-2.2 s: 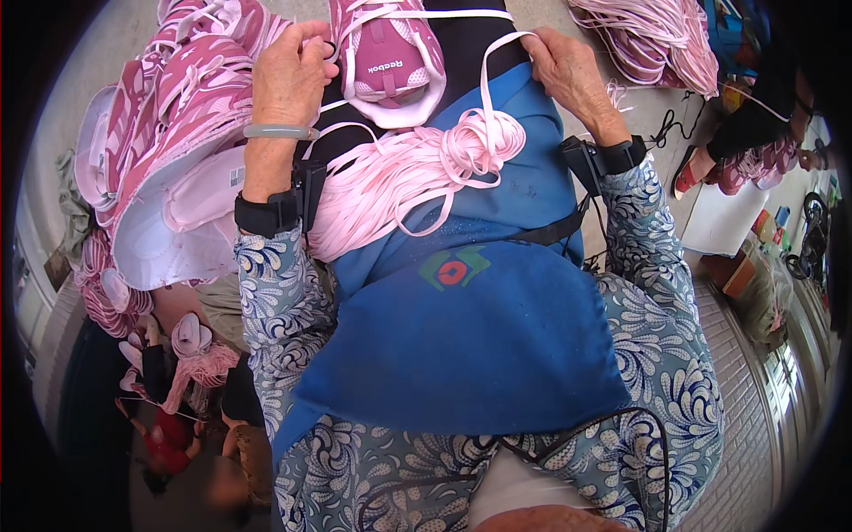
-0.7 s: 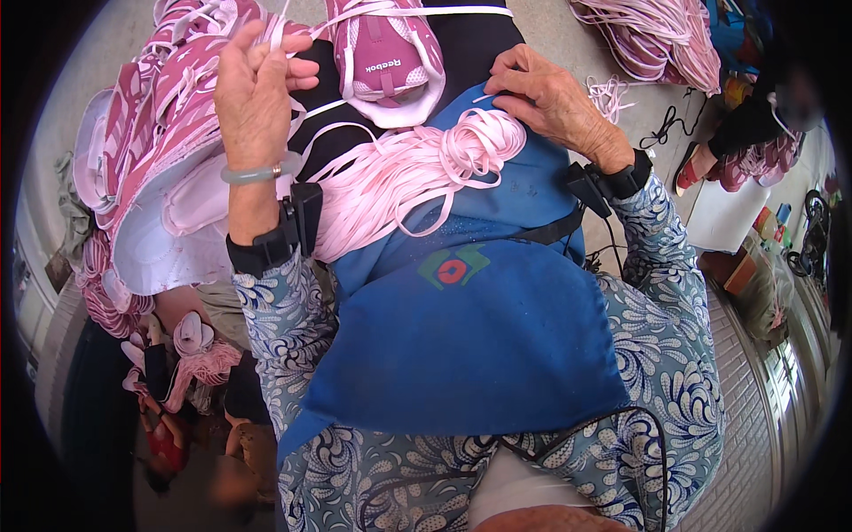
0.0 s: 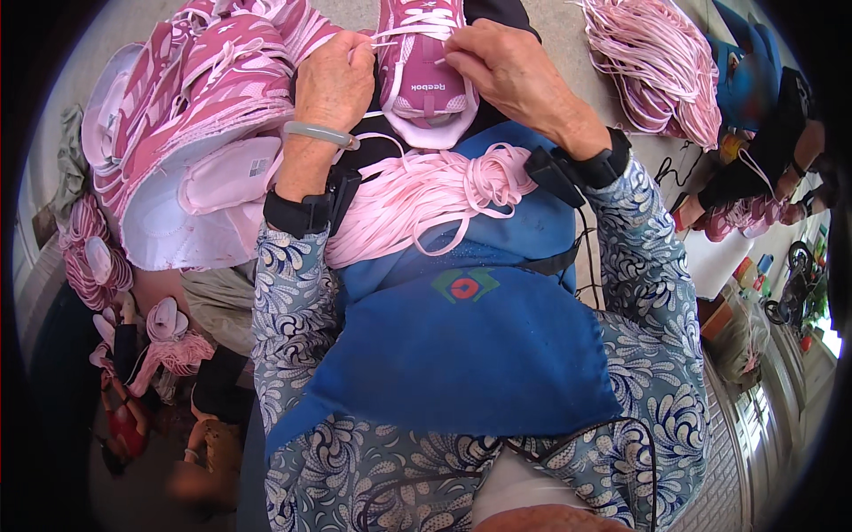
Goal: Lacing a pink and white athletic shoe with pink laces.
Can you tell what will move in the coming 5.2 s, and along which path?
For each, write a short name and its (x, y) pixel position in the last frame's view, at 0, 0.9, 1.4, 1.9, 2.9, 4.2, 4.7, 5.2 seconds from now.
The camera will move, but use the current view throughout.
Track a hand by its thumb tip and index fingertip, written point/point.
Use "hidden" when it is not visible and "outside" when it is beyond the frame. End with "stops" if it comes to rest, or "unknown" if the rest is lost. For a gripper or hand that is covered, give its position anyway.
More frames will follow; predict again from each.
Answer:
pink and white Reebok shoe upper: (425, 60) (426, 62) (426, 60) (427, 55) (424, 44) (421, 25) (421, 19) (423, 25)
pink shoelace: (425, 27) (425, 29) (430, 29) (428, 26) (426, 25) (425, 23) (427, 22) (404, 26)
left hand: (374, 41)/(364, 42) (381, 31)/(381, 39) (379, 35)/(381, 44) (388, 36)/(387, 43) (402, 64)/(384, 36) (386, 35)/(379, 32) (386, 35)/(374, 38) (381, 42)/(365, 38)
right hand: (450, 57)/(451, 42) (477, 45)/(481, 37) (479, 31)/(489, 34) (463, 35)/(470, 32) (472, 59)/(473, 39) (405, 48)/(409, 39) (396, 50)/(401, 38) (385, 46)/(400, 46)

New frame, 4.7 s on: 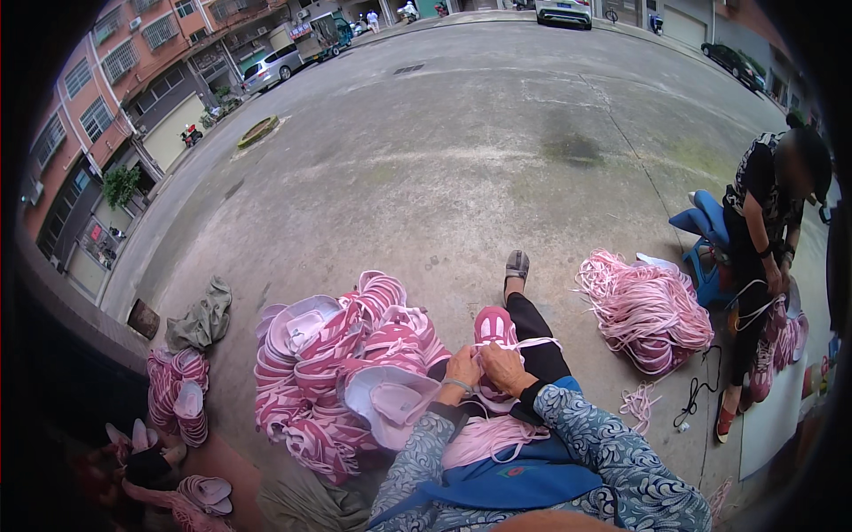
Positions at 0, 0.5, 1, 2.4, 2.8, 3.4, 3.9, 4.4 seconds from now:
left hand: (479, 352)/(473, 354) (478, 354)/(470, 352) (506, 353)/(517, 364) (499, 367)/(507, 372) (494, 381)/(499, 387) stops
right hand: (484, 360)/(486, 353) (480, 353)/(486, 355) (486, 462)/(492, 468) (492, 430)/(491, 431) (620, 492)/(589, 495) outside outside (508, 394)/(515, 375)

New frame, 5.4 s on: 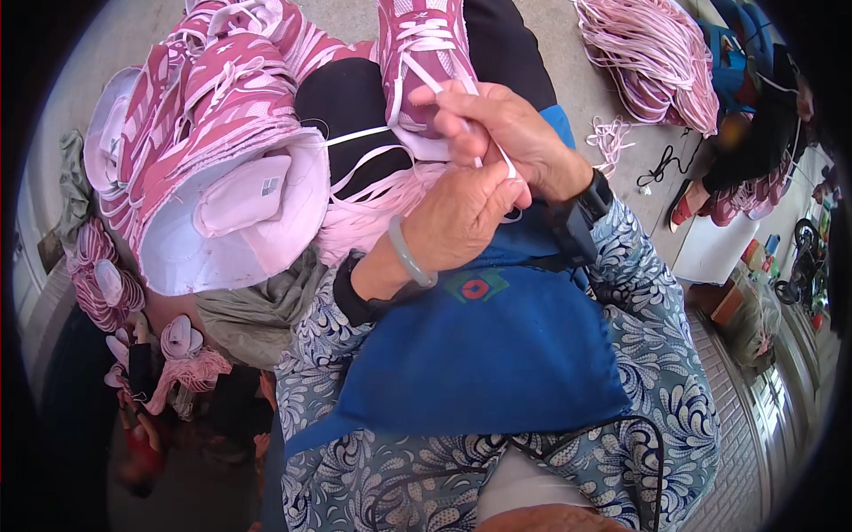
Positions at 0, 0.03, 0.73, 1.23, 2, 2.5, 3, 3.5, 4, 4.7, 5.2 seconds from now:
pink and white Reebok shoe upper: (425, 56) (424, 58) (426, 57) (422, 71) (425, 74) (429, 79) stops
pink shoelace: (429, 60) (429, 62) (436, 55) (438, 63) (436, 60) (444, 61) (446, 64) (430, 56) (428, 57) (419, 56) (405, 45)
left hand: (525, 180)/(519, 193) (517, 181)/(513, 196) (406, 43)/(402, 34) (399, 49)/(399, 58) (316, 104)/(331, 130) (95, 414)/(97, 412) (98, 372)/(95, 328) (377, 90)/(376, 85) (351, 45)/(353, 33) (381, 71)/(371, 68) (382, 54)/(381, 52)
right hand: (453, 91)/(425, 109) (453, 91)/(425, 104) (444, 105)/(428, 116) (485, 106)/(469, 120) (509, 84)/(504, 105) (574, 50)/(563, 51) (585, 32)/(586, 34) (505, 123)/(496, 106) (544, 116)/(542, 104) (505, 106)/(502, 98) (438, 47)/(448, 45)

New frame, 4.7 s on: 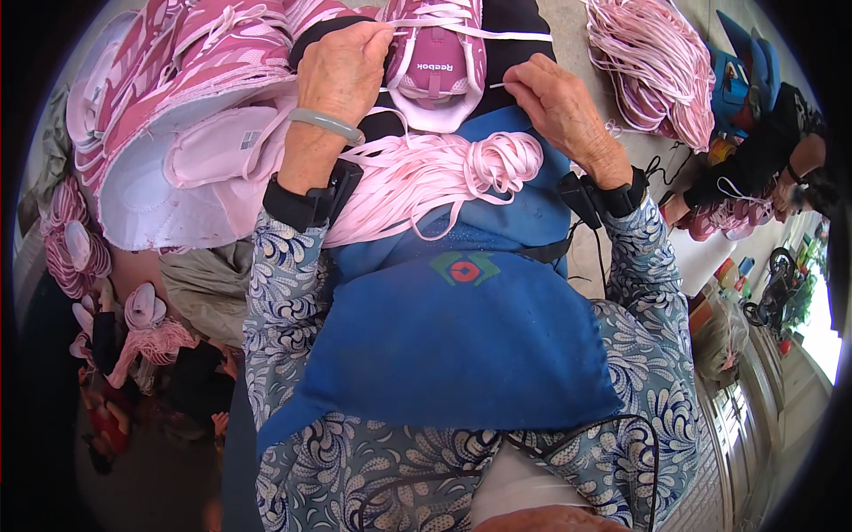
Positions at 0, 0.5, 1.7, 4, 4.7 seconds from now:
pink shoelace: (434, 23) (422, 9) (443, 21) (445, 10) (446, 10)
left hand: (391, 32)/(379, 29) (394, 15)/(393, 15) (399, 19)/(391, 21) (425, 27)/(428, 19) (440, 58)/(440, 48)
right hand: (513, 86)/(511, 78) (459, 14)/(469, 15) (492, 37)/(500, 38) (475, 30)/(484, 30) (477, 57)/(485, 39)

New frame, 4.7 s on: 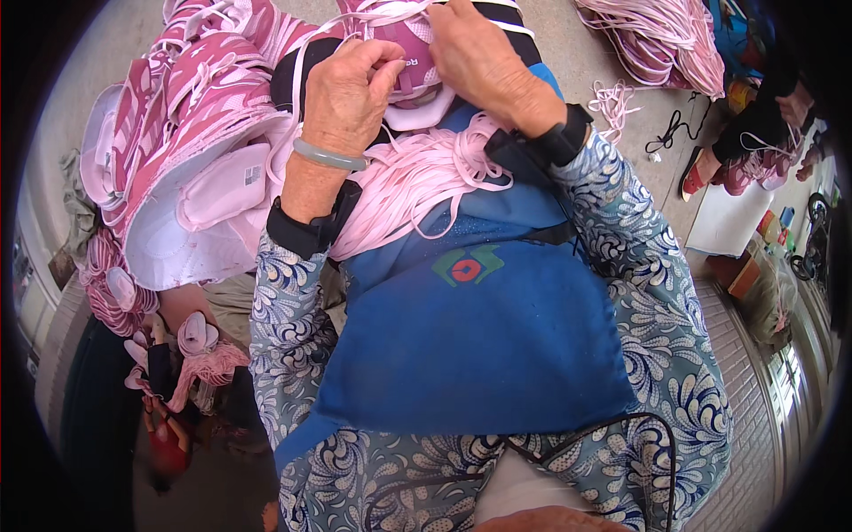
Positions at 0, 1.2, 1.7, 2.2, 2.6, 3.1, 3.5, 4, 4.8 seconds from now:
pink and white Reebok shoe upper: (406, 47) (405, 49) (404, 49) (403, 47) (398, 53) (403, 59) (401, 45) (395, 35) (386, 39)
left hand: (399, 62)/(397, 52) (382, 42)/(373, 35) (385, 41)/(380, 35) (373, 44)/(370, 40) (363, 42)/(355, 40) (379, 28)/(374, 35) (371, 49)/(372, 39) (382, 32)/(368, 27) (632, 236)/(632, 226)
right hand: (440, 49)/(442, 30) (395, 181)/(399, 162) (445, 76)/(444, 70) (428, 48)/(432, 33) (425, 41)/(433, 36) (423, 39)/(429, 35) (420, 41)/(420, 25) (407, 39)/(415, 25) (491, 3)/outside

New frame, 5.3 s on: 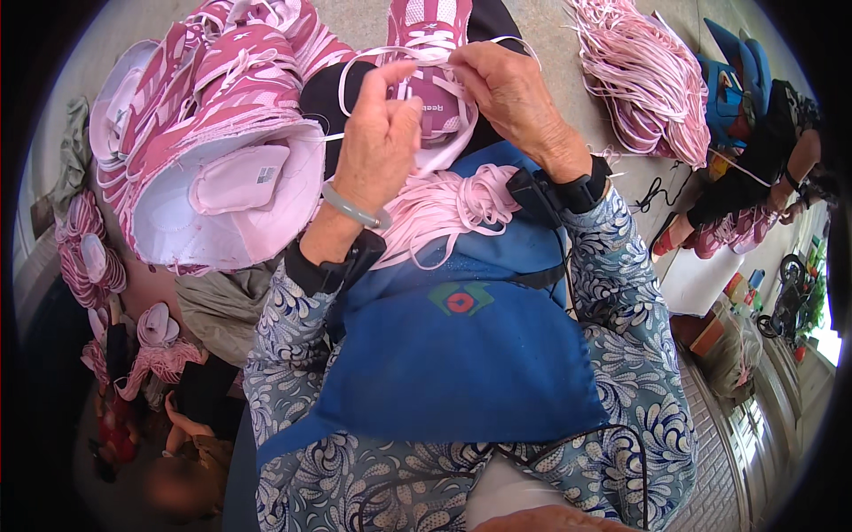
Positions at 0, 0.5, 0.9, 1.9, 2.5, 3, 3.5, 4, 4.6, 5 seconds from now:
pink and white Reebok shoe upper: (431, 73) (429, 76) (428, 76) (415, 87) (421, 82) (436, 81) (436, 81) (428, 84) (431, 90) (431, 90)
pink shoelace: (429, 52) (428, 52) (427, 49) (415, 46) (434, 61) (457, 79) (448, 77) (432, 71) stops
left hand: (422, 102)/(422, 85) (419, 68)/(411, 61) (417, 72)/(412, 63) (411, 61)/(408, 51) (384, 75)/(379, 92) unknown
right hand: (461, 73)/(453, 57) (452, 75)/(454, 65) (444, 80)/(448, 70) (434, 74)/(433, 61) (432, 122)/(431, 97) (501, 150)/(508, 148) (564, 129)/(568, 133) (475, 91)/(478, 69) (519, 81)/(520, 72) (517, 116)/(521, 111)

